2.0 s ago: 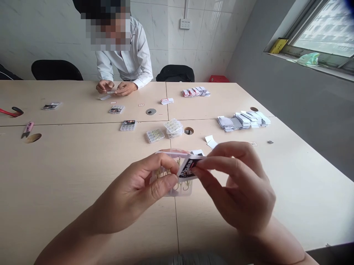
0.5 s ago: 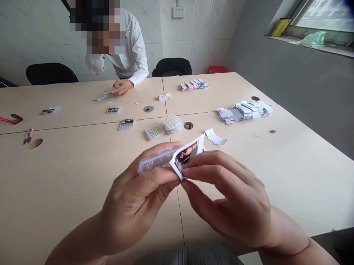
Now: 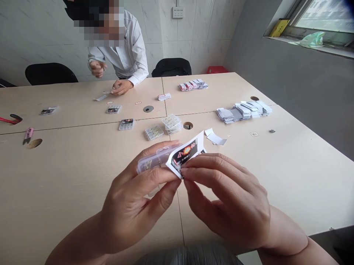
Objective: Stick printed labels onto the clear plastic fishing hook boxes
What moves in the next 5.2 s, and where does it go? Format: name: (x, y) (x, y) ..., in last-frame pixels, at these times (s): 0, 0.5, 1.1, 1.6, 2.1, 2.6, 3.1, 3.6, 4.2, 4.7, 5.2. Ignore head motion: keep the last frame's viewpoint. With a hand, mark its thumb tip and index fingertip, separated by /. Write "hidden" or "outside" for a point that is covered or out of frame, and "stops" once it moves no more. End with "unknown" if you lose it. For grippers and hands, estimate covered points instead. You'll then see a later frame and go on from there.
clear plastic fishing hook box: (157, 162) (158, 162) (159, 162) (160, 161) (163, 173) (164, 160) (164, 164) (166, 156) (168, 162) (173, 164) (172, 159)
black printed label with white backing: (185, 155) (185, 154) (185, 154) (186, 153) (186, 157) (188, 157) (186, 158) (185, 159) (183, 183) (185, 194) (183, 190)
left hand: (173, 179)/(185, 175) (173, 180)/(185, 177) (173, 178)/(184, 178) (173, 179)/(185, 178) (180, 181)/(183, 181) (178, 179)/(186, 185) (179, 176)/(190, 169) (168, 169)/(169, 177) (169, 171)/(167, 181) (173, 173)/(169, 185) (170, 171)/(164, 180)
right hand: (192, 185)/(181, 184) (193, 184)/(184, 184) (193, 182)/(186, 185) (191, 181)/(182, 181) (190, 184)/(182, 185) (193, 183)/(186, 186) (194, 183)/(186, 192) (194, 183)/(188, 190) (196, 181)/(183, 167) (203, 179)/(187, 186) (194, 186)/(179, 169)

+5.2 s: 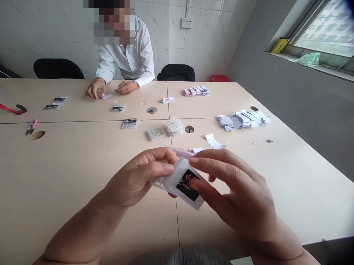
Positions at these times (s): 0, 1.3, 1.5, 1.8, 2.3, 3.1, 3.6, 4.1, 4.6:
clear plastic fishing hook box: (179, 157) (174, 178) (174, 177) (177, 174) (171, 169) (165, 172) stops
black printed label with white backing: (189, 185) (230, 178) (264, 180) (224, 217) (196, 199) (188, 192) stops
left hand: (177, 167)/(171, 176) (183, 187)/(190, 156) (176, 183)/(171, 142) (178, 183)/(178, 152) (176, 172)/(184, 148) (182, 178)/(194, 157) (180, 174)/(193, 160) stops
right hand: (198, 183)/(187, 165) (229, 175)/(232, 169) (263, 180)/(281, 166) (241, 201)/(247, 206) (211, 198)/(194, 187) (201, 195)/(183, 176) (200, 194)/(182, 174) stops

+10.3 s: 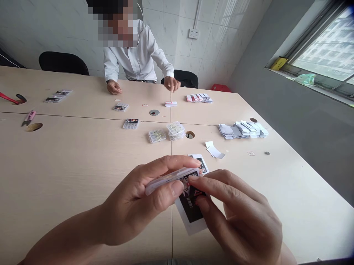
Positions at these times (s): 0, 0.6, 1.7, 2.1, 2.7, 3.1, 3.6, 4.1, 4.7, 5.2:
clear plastic fishing hook box: (171, 179) (171, 178) (170, 188) (169, 189) (181, 189) (182, 190) (179, 193) (177, 194) (179, 190) (180, 190)
black printed label with white backing: (192, 199) (192, 197) (198, 208) (199, 203) (197, 194) (197, 193) (203, 206) (200, 209) (196, 213) (197, 210)
left hand: (184, 181)/(202, 167) (183, 179)/(202, 167) (159, 157)/(192, 159) (165, 164)/(189, 159) (176, 163)/(198, 152) (163, 148)/(198, 155) (161, 156)/(205, 162) (176, 161)/(205, 164) (186, 183)/(203, 171) (187, 183)/(204, 173)

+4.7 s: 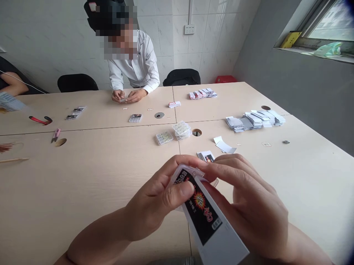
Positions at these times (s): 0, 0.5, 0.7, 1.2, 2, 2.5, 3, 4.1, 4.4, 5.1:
clear plastic fishing hook box: (184, 188) (183, 188) (184, 188) (184, 185) (183, 180) (184, 185) (185, 184) (183, 183) (181, 181) (180, 179)
black printed label with white backing: (201, 209) (201, 207) (201, 208) (196, 205) (188, 195) (192, 203) (195, 203) (197, 198) (195, 195) (194, 191)
left hand: (190, 181)/(205, 168) (191, 181)/(206, 171) (191, 181)/(206, 170) (187, 177)/(203, 171) (187, 171)/(202, 166) (191, 184)/(205, 172) (192, 188)/(204, 166) (191, 182)/(200, 174) (188, 180)/(196, 170) (187, 177)/(195, 168)
right hand: (204, 183)/(197, 168) (207, 184)/(197, 171) (208, 183)/(197, 173) (210, 183)/(200, 173) (209, 182)/(200, 170) (212, 179)/(196, 184) (209, 183)/(194, 182) (212, 184)/(199, 183) (216, 182)/(199, 183) (218, 177)/(197, 179)

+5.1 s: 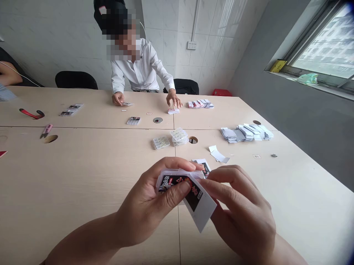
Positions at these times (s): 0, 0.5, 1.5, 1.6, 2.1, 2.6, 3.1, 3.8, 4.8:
clear plastic fishing hook box: (179, 183) (180, 182) (178, 185) (177, 185) (175, 184) (175, 182) (175, 184) (174, 186) (172, 179)
black printed label with white backing: (192, 195) (191, 196) (191, 199) (191, 198) (188, 195) (188, 194) (187, 192) (182, 188) (180, 178)
left hand: (186, 182)/(195, 173) (186, 182)/(194, 170) (189, 190)/(196, 180) (188, 188)/(196, 180) (186, 185)/(193, 177) (187, 183)/(194, 174) (186, 181)/(193, 175) (186, 187)/(192, 176) (184, 181)/(189, 167)
right hand: (214, 184)/(196, 184) (206, 183)/(192, 181) (210, 187)/(192, 184) (210, 187)/(192, 185) (212, 188)/(195, 185) (210, 186)/(193, 188) (211, 188)/(191, 183) (212, 191)/(194, 184) unknown

